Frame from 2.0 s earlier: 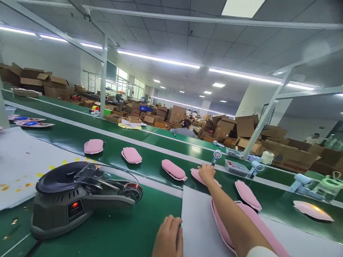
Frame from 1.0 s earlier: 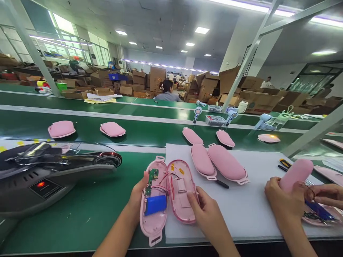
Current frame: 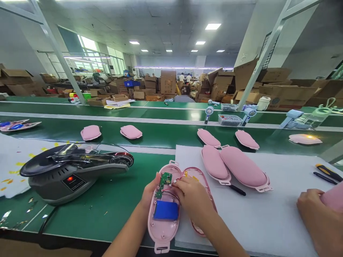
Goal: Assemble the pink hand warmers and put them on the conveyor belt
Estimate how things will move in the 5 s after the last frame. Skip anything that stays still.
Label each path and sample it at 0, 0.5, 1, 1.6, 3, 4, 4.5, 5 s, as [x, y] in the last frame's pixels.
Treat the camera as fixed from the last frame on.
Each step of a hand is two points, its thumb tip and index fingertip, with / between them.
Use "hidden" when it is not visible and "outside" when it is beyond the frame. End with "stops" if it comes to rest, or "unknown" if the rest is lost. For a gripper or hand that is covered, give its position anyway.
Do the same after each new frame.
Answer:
left hand: [161, 171]/[178, 178] [161, 174]/[182, 177] [157, 183]/[180, 175] [156, 178]/[179, 171] [160, 176]/[182, 177] [157, 179]/[176, 167] [162, 178]/[173, 166] [166, 175]/[174, 170]
right hand: [175, 186]/[170, 192] [175, 182]/[173, 190] [175, 185]/[175, 190] [173, 185]/[174, 191] [174, 176]/[175, 180] [176, 187]/[176, 194] [172, 185]/[175, 192] [235, 187]/[239, 189]

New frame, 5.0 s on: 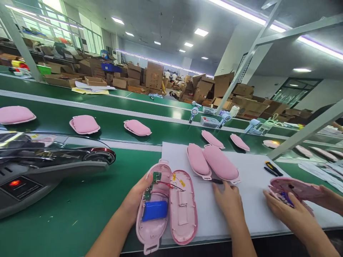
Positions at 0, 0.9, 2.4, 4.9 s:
pink hand warmer: [167, 206] [165, 211] [162, 212] hidden
black-handled screwdriver: [217, 181] [219, 194] [214, 201] [214, 201]
left hand: [156, 174]/[163, 168] [159, 184]/[159, 169] [156, 199]/[170, 186] unknown
right hand: [215, 183]/[218, 183] [216, 197]/[218, 193] [159, 222]/[171, 201] unknown

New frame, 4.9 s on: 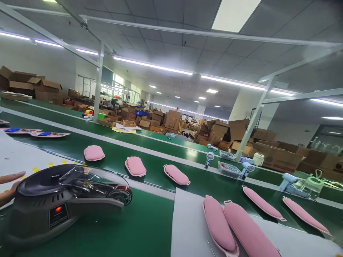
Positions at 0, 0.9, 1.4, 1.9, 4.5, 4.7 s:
pink hand warmer: hidden outside outside outside [190, 180] [190, 180]
pink hand warmer: [135, 166] [135, 166] [135, 166] [135, 166] [156, 191] [164, 235]

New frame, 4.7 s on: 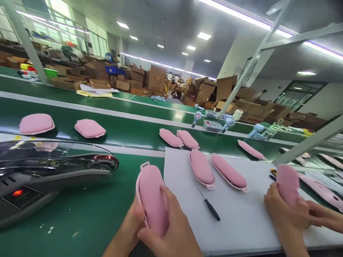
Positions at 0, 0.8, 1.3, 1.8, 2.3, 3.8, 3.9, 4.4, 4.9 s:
pink hand warmer: [152, 198] [185, 230] [200, 221] [199, 214] [202, 219] [201, 223] [202, 224] [204, 233] [190, 255]
black-handled screwdriver: [210, 206] [223, 209] [199, 227] [202, 227] [195, 225] [229, 243] [224, 207] [212, 204] [212, 204]
left hand: [144, 202]/[150, 176] [148, 187]/[172, 190] [152, 192]/[180, 202] [151, 190]/[177, 197] [154, 190]/[181, 201] [150, 194]/[178, 199] [151, 194]/[178, 199] [153, 193]/[177, 197] [154, 197]/[176, 202]
right hand: [145, 230]/[160, 187] [219, 209]/[222, 210] [195, 234]/[198, 222] [195, 232]/[201, 221] [188, 232]/[192, 220] [215, 241]/[224, 234] [219, 213]/[220, 205] [190, 241]/[181, 228] [185, 224]/[172, 232]

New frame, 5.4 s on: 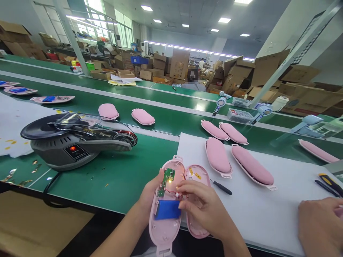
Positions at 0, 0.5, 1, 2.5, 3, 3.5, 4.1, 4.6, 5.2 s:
pink hand warmer: [178, 203] [179, 205] [181, 206] [179, 206] [179, 205] [177, 205] [176, 211] [178, 216] [179, 218]
left hand: [165, 168]/[186, 181] [172, 174]/[184, 169] [170, 173]/[180, 166] [169, 174]/[184, 162] [168, 168]/[183, 160] unknown
right hand: [180, 198]/[176, 196] [180, 181]/[175, 189] [183, 175]/[181, 180] [183, 184]/[186, 196] [183, 173]/[180, 176] [193, 162]/[191, 171] [183, 171]/[182, 172] [175, 182]/[179, 189] [183, 183]/[186, 189]

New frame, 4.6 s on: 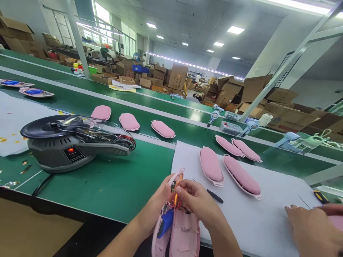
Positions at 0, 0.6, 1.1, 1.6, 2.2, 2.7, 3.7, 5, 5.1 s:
pink hand warmer: [174, 220] [175, 223] [176, 222] [178, 217] [179, 220] [181, 221] [180, 216] [175, 170] [176, 170]
left hand: [169, 181]/[183, 172] [170, 180]/[184, 172] [173, 183]/[185, 174] [170, 177]/[185, 172] [173, 178]/[185, 174] [173, 184]/[185, 173] [176, 174]/[180, 168] [168, 163]/[176, 159] [171, 162]/[178, 161]
right hand: [173, 187]/[175, 195] [180, 189]/[182, 195] [178, 199]/[177, 194] [206, 181]/[202, 189] [182, 192]/[179, 196] [183, 197]/[179, 205] [178, 184]/[179, 192] [187, 171]/[187, 168] [187, 170]/[187, 168]

